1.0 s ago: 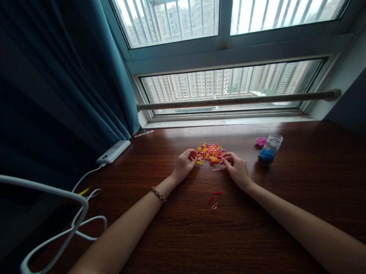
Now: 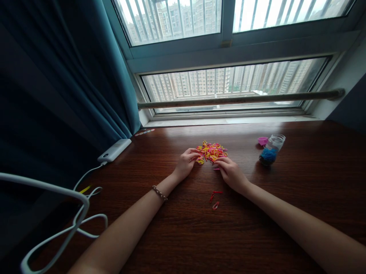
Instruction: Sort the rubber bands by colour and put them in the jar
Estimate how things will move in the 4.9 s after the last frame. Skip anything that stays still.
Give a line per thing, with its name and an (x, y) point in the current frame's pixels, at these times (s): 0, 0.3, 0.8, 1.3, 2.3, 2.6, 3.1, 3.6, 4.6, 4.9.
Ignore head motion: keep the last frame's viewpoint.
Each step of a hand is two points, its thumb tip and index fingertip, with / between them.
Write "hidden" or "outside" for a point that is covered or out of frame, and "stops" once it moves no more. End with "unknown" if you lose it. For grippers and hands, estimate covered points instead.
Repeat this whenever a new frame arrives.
red rubber band: hidden (218, 161) (207, 209) (208, 211) (208, 211) (208, 211) (208, 211) (208, 211) hidden hidden
red rubber band: hidden hidden (195, 154) (214, 181) stops
red rubber band: hidden hidden hidden hidden (225, 157) (219, 166) (213, 192) stops
red rubber band: hidden hidden hidden hidden hidden (199, 156) (207, 164) (206, 206) stops
left hand: (199, 157)/(203, 157) (198, 156)/(199, 156) (197, 154)/(197, 152) (214, 175)/(215, 177) (200, 160)/(201, 160) (199, 157)/(200, 157) (206, 163)/(208, 168) (195, 157)/(201, 152) (198, 157)/(195, 153) (195, 154)/(195, 154)
right hand: (220, 166)/(212, 165) (221, 163)/(218, 165) (212, 199)/(205, 198) (220, 165)/(214, 159) (226, 157)/(223, 156) (223, 162)/(219, 163) (226, 158)/(223, 157) (222, 161)/(218, 162) (224, 161)/(220, 159) (225, 160)/(221, 158)

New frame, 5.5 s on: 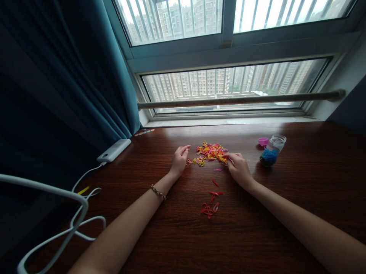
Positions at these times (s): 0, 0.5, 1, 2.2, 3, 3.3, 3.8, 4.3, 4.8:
red rubber band: (188, 148) (189, 150) (189, 148) (219, 184) (212, 186) stops
left hand: (187, 149)/(192, 147) (189, 150)/(191, 149) (187, 148)/(191, 147) (220, 186)/(221, 185) (217, 176)/(219, 169) (213, 170)/(211, 164) (196, 156)/(199, 150) (193, 153)/(196, 152) (190, 153)/(189, 151)

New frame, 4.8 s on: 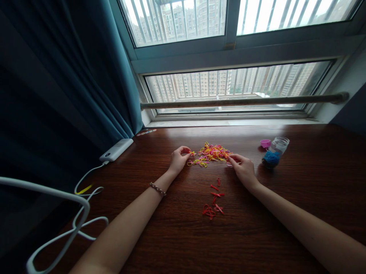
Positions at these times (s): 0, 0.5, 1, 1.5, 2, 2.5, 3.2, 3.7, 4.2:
red rubber band: (190, 152) (190, 152) (187, 151) (202, 218) stops
left hand: (192, 154)/(191, 151) (190, 150)/(192, 152) (187, 147)/(187, 156) (213, 181)/(211, 182) (194, 156)/(197, 155) (194, 155)/(193, 156) (189, 153)/(193, 153) (192, 153)/(193, 153) (193, 153)/(193, 154)
right hand: (229, 157)/(227, 158) (229, 157)/(227, 159) (221, 179)/(222, 183) (232, 159)/(229, 157) (227, 161)/(222, 156) (228, 161)/(222, 161) (220, 168)/(215, 159) (227, 160)/(224, 159) (228, 160)/(225, 160)

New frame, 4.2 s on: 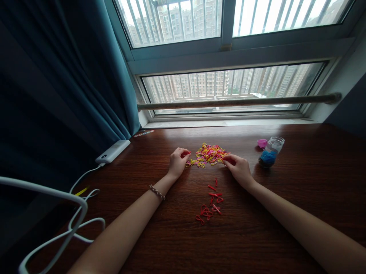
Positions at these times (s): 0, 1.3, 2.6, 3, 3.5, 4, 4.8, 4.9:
red rubber band: (189, 155) (190, 156) (189, 155) (190, 156) (190, 155) (216, 183) hidden hidden
red rubber band: hidden hidden (226, 157) (226, 158) (203, 197) (202, 201) stops
left hand: (190, 154)/(190, 154) (192, 155)/(189, 156) (191, 155)/(190, 151) (193, 155)/(191, 153) (191, 153)/(191, 154) (216, 180)/(218, 178) (213, 176)/(213, 176) (215, 185)/(215, 183)
right hand: (225, 161)/(222, 160) (229, 155)/(227, 158) (227, 158)/(224, 157) (227, 158)/(224, 157) (211, 191)/(205, 189) (216, 169)/(211, 163) (234, 161)/(233, 155) (233, 162)/(232, 156)

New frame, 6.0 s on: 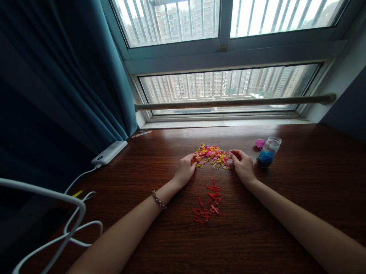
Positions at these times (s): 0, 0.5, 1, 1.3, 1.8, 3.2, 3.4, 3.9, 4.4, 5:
left hand: (196, 162)/(199, 157) (192, 160)/(194, 155) (190, 157)/(191, 152) (188, 156)/(190, 152) (189, 157)/(190, 156) (184, 153)/(187, 147) (185, 152)/(188, 151) (202, 164)/(201, 167) (199, 162)/(203, 159) (196, 161)/(199, 160)
right hand: (231, 153)/(230, 152) (228, 160)/(228, 160) (226, 161)/(225, 161) (227, 158)/(226, 156) (227, 157)/(225, 156) (226, 159)/(224, 157) (226, 158)/(224, 156) (226, 158)/(224, 156) (212, 191)/(207, 192) (229, 155)/(226, 155)

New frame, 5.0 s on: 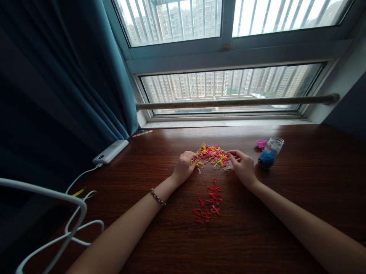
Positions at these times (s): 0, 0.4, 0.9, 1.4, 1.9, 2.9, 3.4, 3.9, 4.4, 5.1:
left hand: (197, 161)/(199, 160) (197, 159)/(201, 156) (202, 163)/(203, 162) (210, 171)/(208, 179) (204, 164)/(207, 160) (197, 157)/(199, 155) (206, 170)/(211, 169) (197, 160)/(201, 159) (197, 165)/(206, 162) (196, 157)/(195, 155)
right hand: (230, 155)/(227, 155) (234, 159)/(230, 155) (232, 158)/(231, 155) (232, 155)/(230, 152) (216, 177)/(210, 174) (230, 158)/(228, 155) (228, 157)/(229, 155) (217, 178)/(211, 175) (217, 168)/(210, 161) (207, 160)/(204, 162)

